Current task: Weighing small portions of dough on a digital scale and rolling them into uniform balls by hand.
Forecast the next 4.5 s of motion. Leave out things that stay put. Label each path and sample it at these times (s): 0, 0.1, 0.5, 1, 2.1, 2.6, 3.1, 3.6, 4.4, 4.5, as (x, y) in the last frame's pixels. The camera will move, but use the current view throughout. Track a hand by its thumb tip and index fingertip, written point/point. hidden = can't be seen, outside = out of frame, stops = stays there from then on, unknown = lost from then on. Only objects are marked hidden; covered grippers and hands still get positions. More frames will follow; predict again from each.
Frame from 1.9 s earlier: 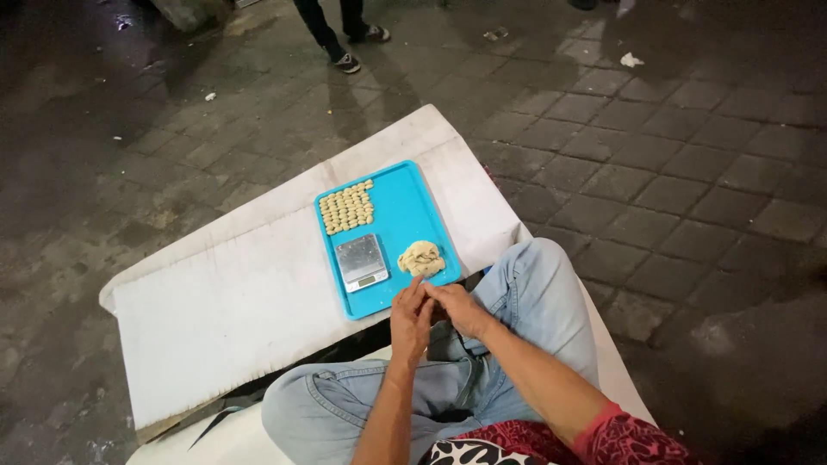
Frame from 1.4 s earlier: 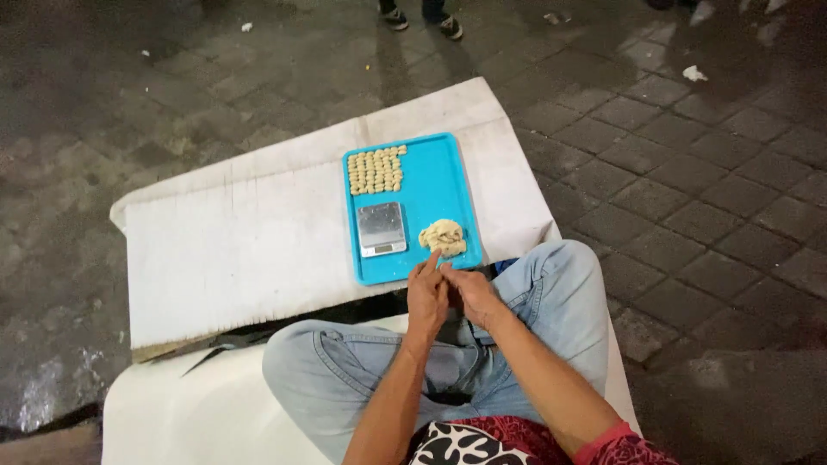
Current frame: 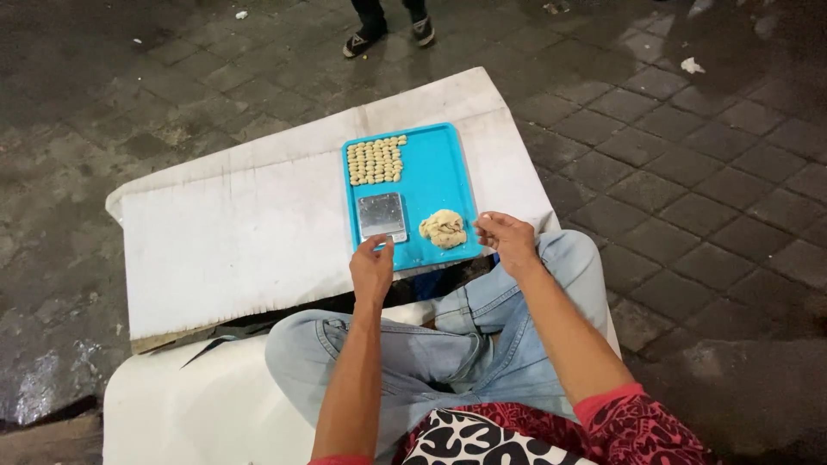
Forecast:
small oval dough ball: (486, 217) (487, 215) (487, 212) (482, 201) (406, 145) stops
left hand: (389, 242)/(385, 236) (389, 244)/(387, 237) (388, 235)/(388, 230) (357, 176)/(360, 175) (365, 174)/(369, 172) (400, 199)/(399, 191) (433, 226)/(435, 219) (434, 229)/(435, 218) (431, 231)/(430, 212) (434, 220)/(432, 206)
right hand: (480, 220)/(482, 214) (481, 217)/(482, 212) (479, 215)/(482, 207) (478, 206)/(481, 197) (424, 151)/(424, 147) (459, 224)/(459, 209) (447, 223)/(444, 212) (453, 220)/(448, 211) (463, 205)/(468, 202) (460, 207)/(466, 203)

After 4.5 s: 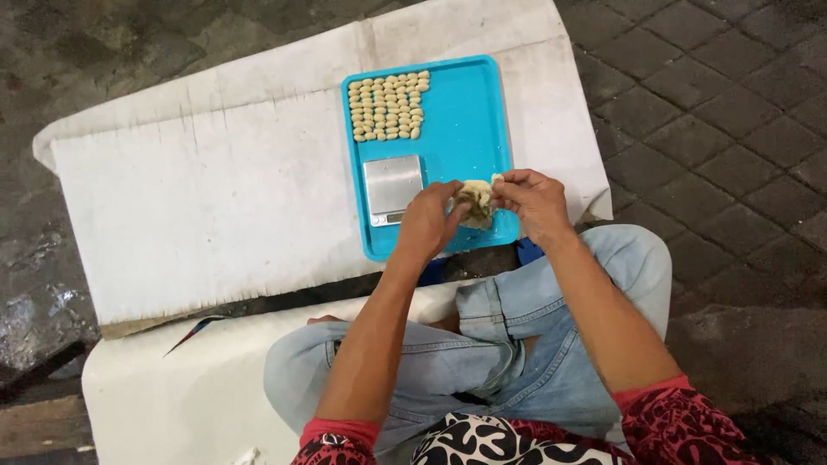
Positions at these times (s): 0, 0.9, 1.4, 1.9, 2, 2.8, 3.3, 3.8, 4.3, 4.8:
small oval dough ball: (498, 178) (455, 191) (395, 185) (428, 187) (448, 193) (495, 215) (486, 198) (481, 203) (466, 203) (474, 199)
left hand: (465, 207)/(461, 185) (446, 191)/(440, 187) (395, 187)/(393, 184) (431, 189)/(428, 188) (453, 200)/(450, 197) (493, 218)/(488, 203) (483, 198)/(481, 195) (475, 199)/(477, 203) (471, 200)/(471, 198) (473, 195)/(479, 204)
right hand: (496, 185)/(502, 178) (480, 187)/(479, 181) (484, 177)/(484, 177) (471, 206)/(473, 193) (475, 211)/(477, 194) (496, 208)/(493, 211) (491, 202)/(492, 192) (480, 208)/(483, 195) (467, 210)/(468, 196) (473, 206)/(476, 194)

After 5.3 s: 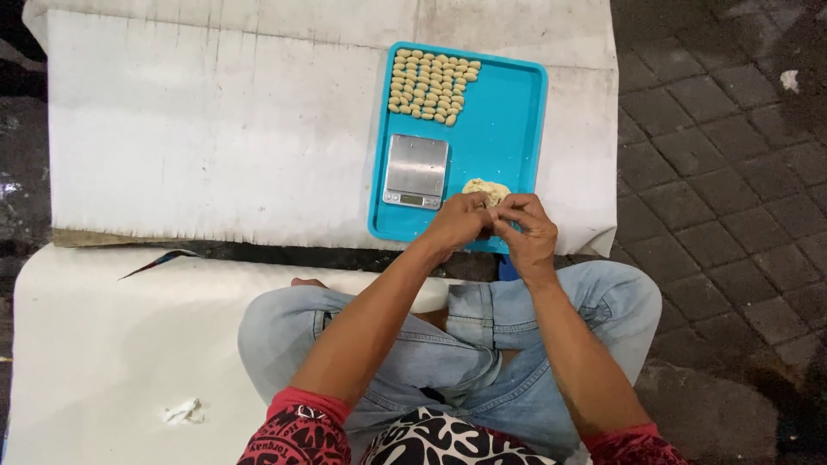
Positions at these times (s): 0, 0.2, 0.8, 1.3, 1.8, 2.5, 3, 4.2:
small oval dough ball: (492, 208) (493, 210) hidden hidden hidden (490, 195) (504, 131) (480, 78)
left hand: (498, 210)/(491, 201) (502, 208)/(497, 195) (488, 191)/(490, 171) (477, 179)/(481, 161) (506, 165)/(523, 180) (467, 160)/(507, 155) (437, 148)/(449, 139) (489, 202)/(483, 174)
right hand: (492, 219)/(494, 206) (489, 219)/(491, 194) (515, 197)/(511, 187) (481, 215)/(484, 175) (532, 175)/(535, 112) (515, 177)/(510, 135) (499, 137)/(510, 124) (515, 212)/(525, 189)

